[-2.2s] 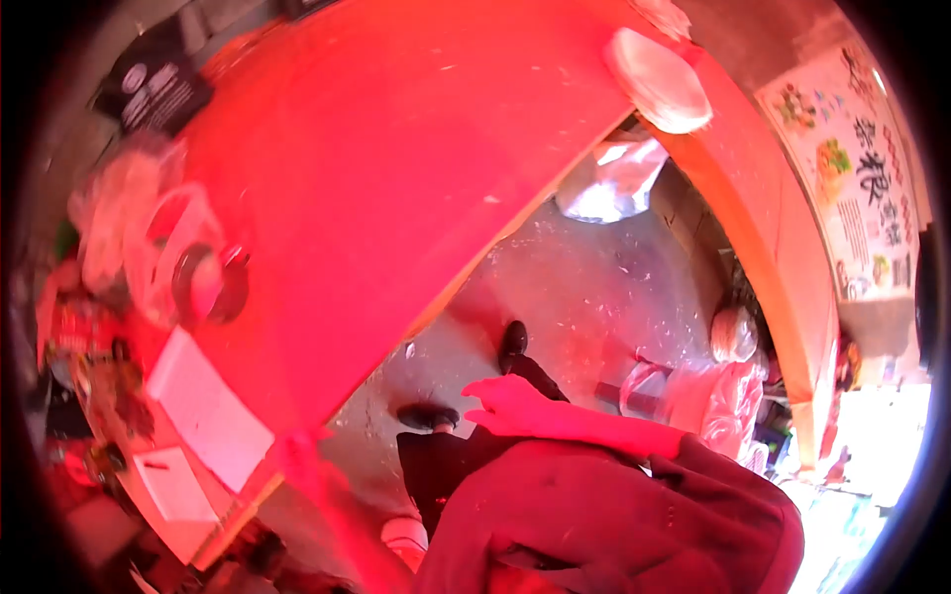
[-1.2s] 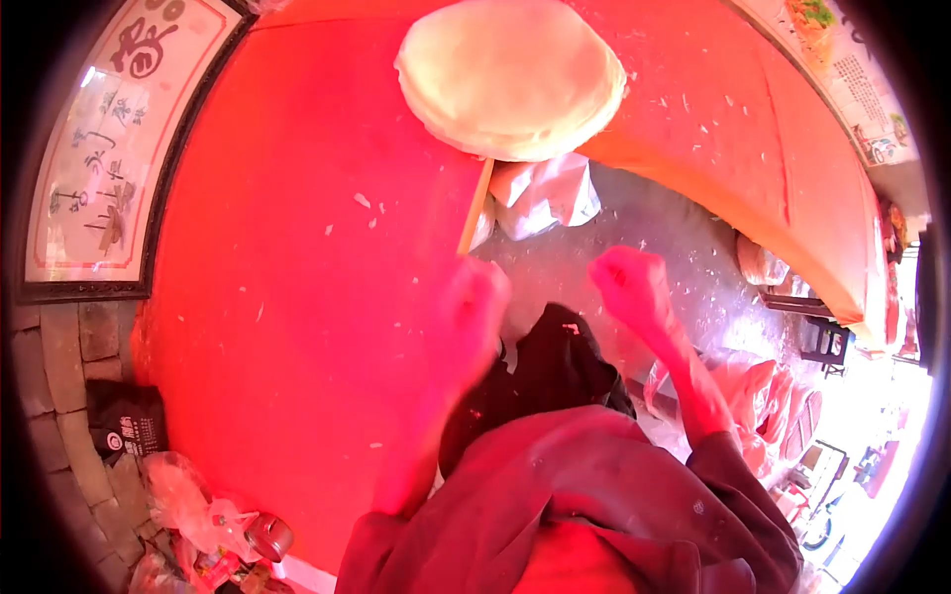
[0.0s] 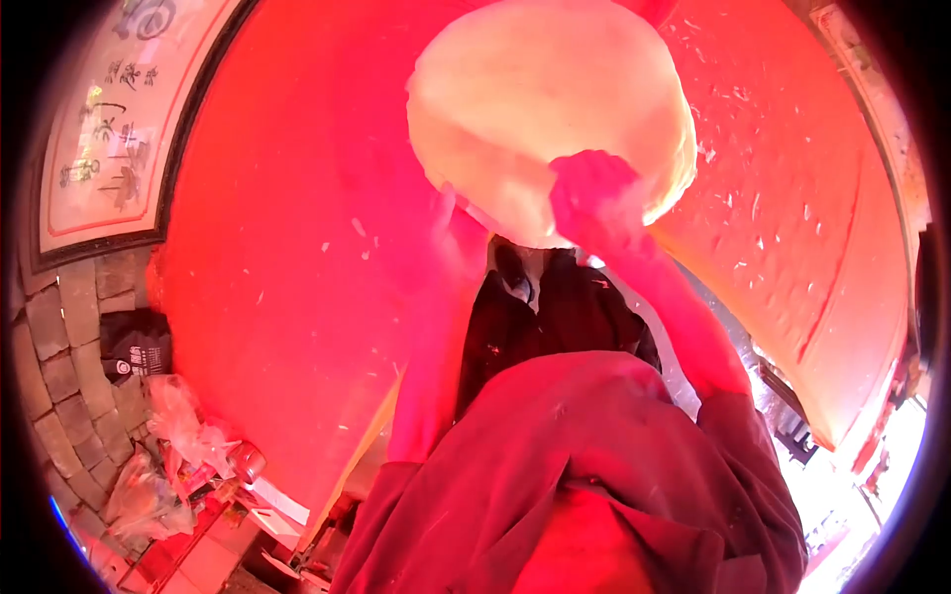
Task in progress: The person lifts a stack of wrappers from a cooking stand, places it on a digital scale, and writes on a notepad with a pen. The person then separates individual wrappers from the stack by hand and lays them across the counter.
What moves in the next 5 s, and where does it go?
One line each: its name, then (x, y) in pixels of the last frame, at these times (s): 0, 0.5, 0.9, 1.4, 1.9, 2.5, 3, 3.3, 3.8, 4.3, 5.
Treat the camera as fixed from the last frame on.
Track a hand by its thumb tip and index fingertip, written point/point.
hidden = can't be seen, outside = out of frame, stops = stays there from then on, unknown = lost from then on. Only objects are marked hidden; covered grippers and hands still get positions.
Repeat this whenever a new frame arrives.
stack of round wrappers: (550, 119) (554, 120) (561, 112) (568, 133) (573, 115) (561, 119) (569, 111) (553, 126) (570, 117) (561, 120) (546, 134)
thin round wrapper: (553, 107) (766, 49) (741, 84) stops
thin round wrapper: hidden hidden (564, 96) (584, 43) (804, 77) (811, 52) stops
thin round wrapper: hidden hidden hidden hidden hidden (562, 107) (579, 98) (661, 64) (798, 148) stops
thin round wrapper: hidden hidden hidden hidden hidden hidden hidden hidden hidden (555, 121) (776, 3)
left hand: (453, 213)/(459, 194) (487, 181)/(492, 162) (485, 173)/(488, 155) (610, 124)/(609, 110) (630, 120)/(621, 108) (506, 158)/(490, 148) (480, 179)/(470, 162) (493, 186)/(490, 161) (483, 195)/(478, 170) (461, 183)/(442, 172) unknown
right hand: (560, 186)/(564, 164) (592, 139)/(587, 106) (558, 153)/(548, 113) (675, 59)/(677, 62) (713, 60)/(713, 67) (546, 162)/(540, 151) (518, 179)/(509, 163) (782, 102)/(770, 88) (778, 187)/(789, 183) (541, 154)/(537, 149) unknown

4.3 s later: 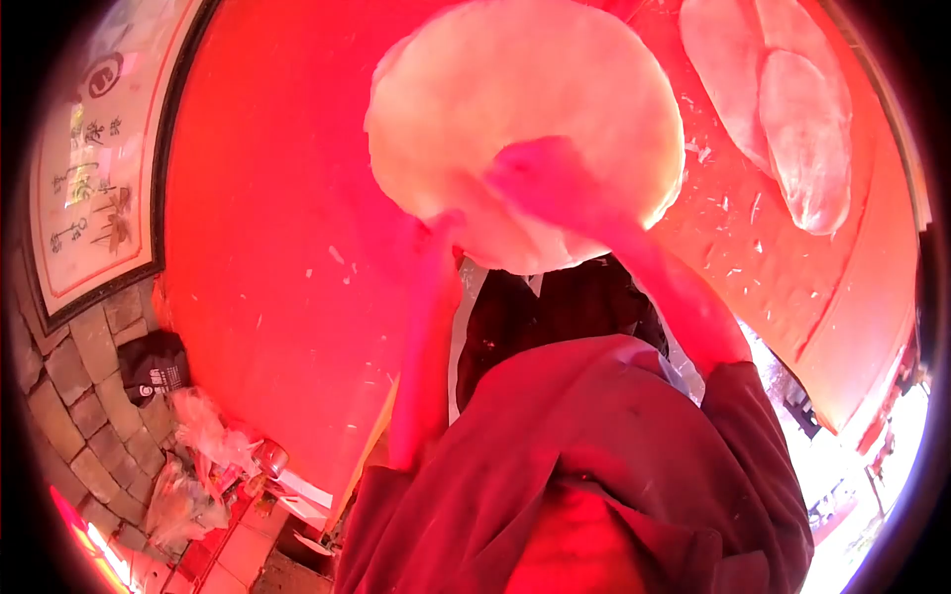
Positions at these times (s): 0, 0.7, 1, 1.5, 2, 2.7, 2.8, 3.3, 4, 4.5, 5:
thin round wrapper: (526, 122) outside outside stops
thin round wrapper: hidden hidden hidden (512, 131) (509, 132) (731, 18) (787, 9) (822, 37) stops
thin round wrapper: hidden hidden hidden hidden hidden hidden hidden (526, 100) (539, 116) (834, 86) hidden

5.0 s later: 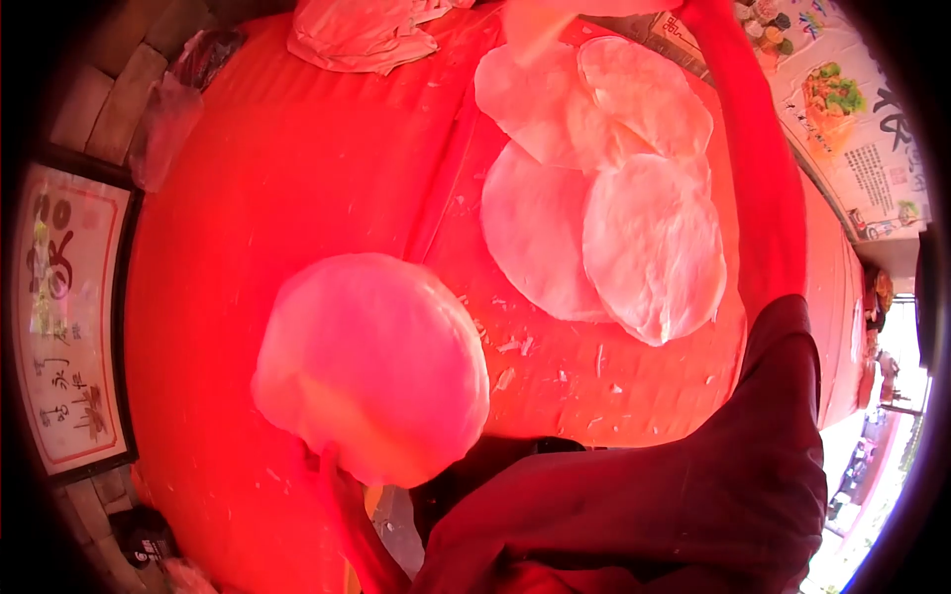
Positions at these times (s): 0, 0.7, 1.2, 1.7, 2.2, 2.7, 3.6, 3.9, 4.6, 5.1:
stack of round wrappers: hidden (377, 369) (376, 364) (362, 385) (349, 410) (353, 420) (341, 421) (335, 435) (369, 401) (338, 421)
thin round wrapper: (568, 15) (566, 47) stops
thin round wrapper: hidden (385, 300) (521, 69) (517, 146) stops
thin round wrapper: hidden hidden hidden hidden hidden hidden (361, 378) (347, 410) (641, 316) (641, 316)
right hand: outside (454, 277)/(439, 278) (575, 76)/(572, 73) (579, 159)/(580, 148) (470, 363)/(468, 335) (453, 414)/(458, 385) (358, 453)/(362, 442) (323, 507)/(325, 499) (687, 365)/(705, 366) (355, 468)/(349, 443)

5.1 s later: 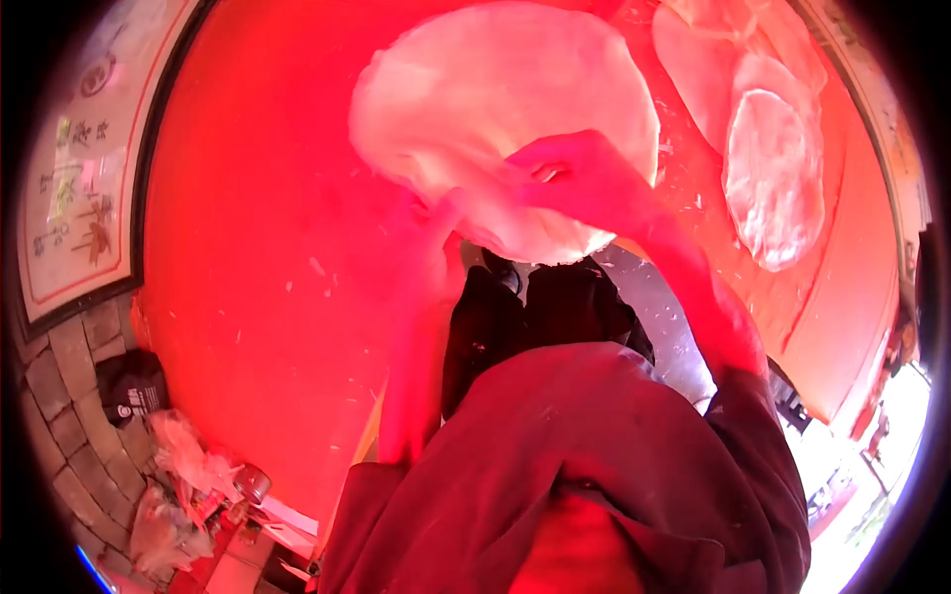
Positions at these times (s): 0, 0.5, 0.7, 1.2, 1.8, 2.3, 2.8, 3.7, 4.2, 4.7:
stack of round wrappers: (505, 126) (504, 131) (509, 129) (570, 111) (651, 93) (669, 89) (540, 108) (552, 139) (596, 119) (534, 110)
thin round wrapper: (505, 119) (504, 125) (503, 129) (689, 59) (839, 157) (821, 81) stops
thin round wrapper: hidden hidden hidden hidden hidden hidden (543, 101) (577, 35) (834, 174) (831, 178)
left hand: (443, 196)/(429, 166) (428, 210)/(417, 189) (438, 207)/(427, 187) (681, 102)/(672, 85) (755, 80)/(746, 68) (761, 76)/(755, 67) (496, 163)/(492, 146) (665, 137)/(644, 105) (732, 139)/(718, 106) (492, 184)/(468, 153)
right hand: (515, 191)/(507, 162) (513, 189)/(503, 178) (502, 187)/(496, 188) (840, 122)/(826, 108) unknown

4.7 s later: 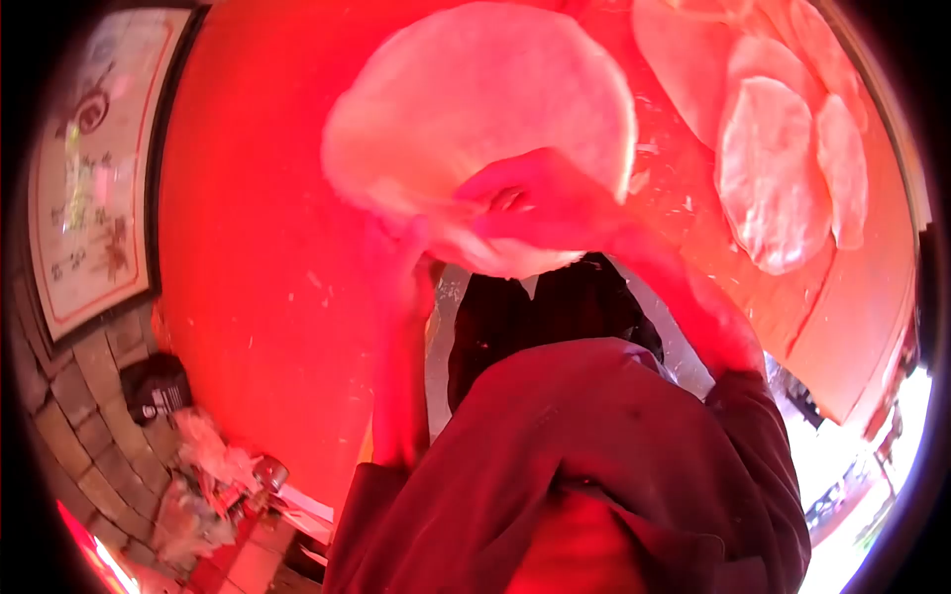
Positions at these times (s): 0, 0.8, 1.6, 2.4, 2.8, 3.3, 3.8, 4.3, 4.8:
stack of round wrappers: (480, 134) (469, 154) (461, 160) (451, 160) (458, 156) (529, 143) (559, 150) (481, 142) (465, 151)
thin round wrapper: (480, 126) (459, 151) (445, 160) (417, 169) (440, 153) (764, 130) (809, 251) (806, 268) (806, 268)
left hand: (448, 209)/(429, 177) (429, 235)/(399, 202) (421, 257)/(425, 246) (368, 253)/(376, 244) (358, 244)/(363, 233) (654, 150)/(656, 139) (694, 164)/(692, 146) (395, 212)/(393, 188) (410, 234)/(402, 206)
right hand: (479, 239)/(467, 204) (478, 239)/(466, 220) (461, 195)/(463, 177) (410, 236)/(402, 205) (472, 130)/(464, 122) (875, 235)/(873, 218) (788, 315)/(785, 311) (533, 246)/(538, 188) (478, 192)/(476, 182)

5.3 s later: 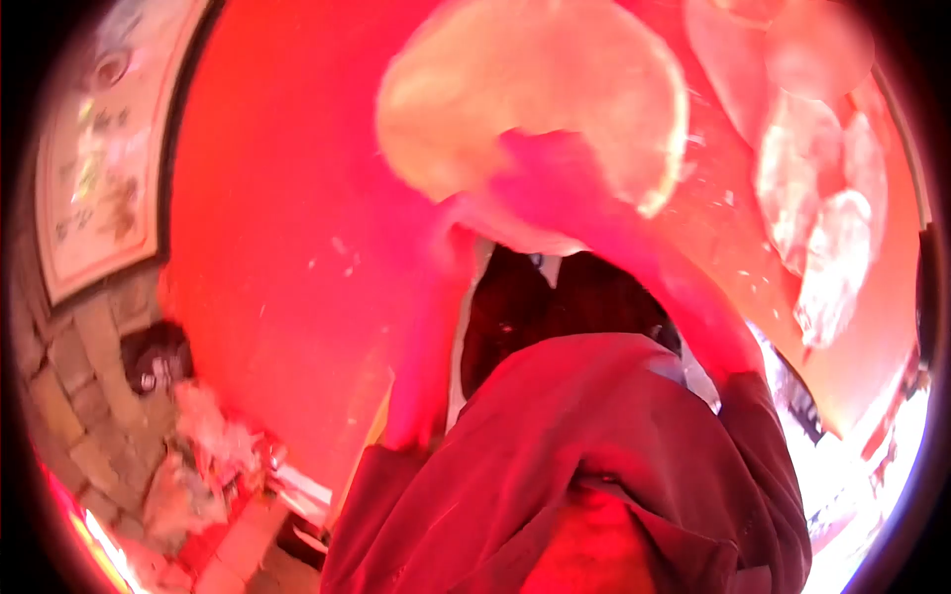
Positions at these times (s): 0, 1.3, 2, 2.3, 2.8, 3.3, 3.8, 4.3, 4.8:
stack of round wrappers: (532, 113) (558, 109) (535, 113) (553, 127) (519, 129) (469, 144) (449, 143) (459, 142) (481, 130)
thin round wrapper: (532, 110) (838, 272) (838, 272) (838, 272) (838, 272) (838, 272) (838, 272) (838, 272) hidden
thin round wrapper: hidden hidden (534, 110) (575, 73) (783, 167) (765, 172) stops
thin round wrapper: hidden hidden hidden hidden hidden hidden (446, 138) (454, 134) (720, 29)
left hand: (460, 197)/(454, 173) (536, 170)/(541, 135) (479, 187)/(476, 151) (611, 142)/(610, 109) (652, 147)/(648, 115) (497, 169)/(490, 136) (405, 200)/(391, 178) (396, 221)/(382, 198) (399, 216)/(394, 183)
right hand: (470, 201)/(494, 181) (686, 209)/(685, 196) (506, 182)/(503, 175) (634, 128)/(620, 110) (805, 251)/(803, 239) (790, 270)/(815, 260) (447, 214)/(443, 201) (453, 189)/(465, 177) outside

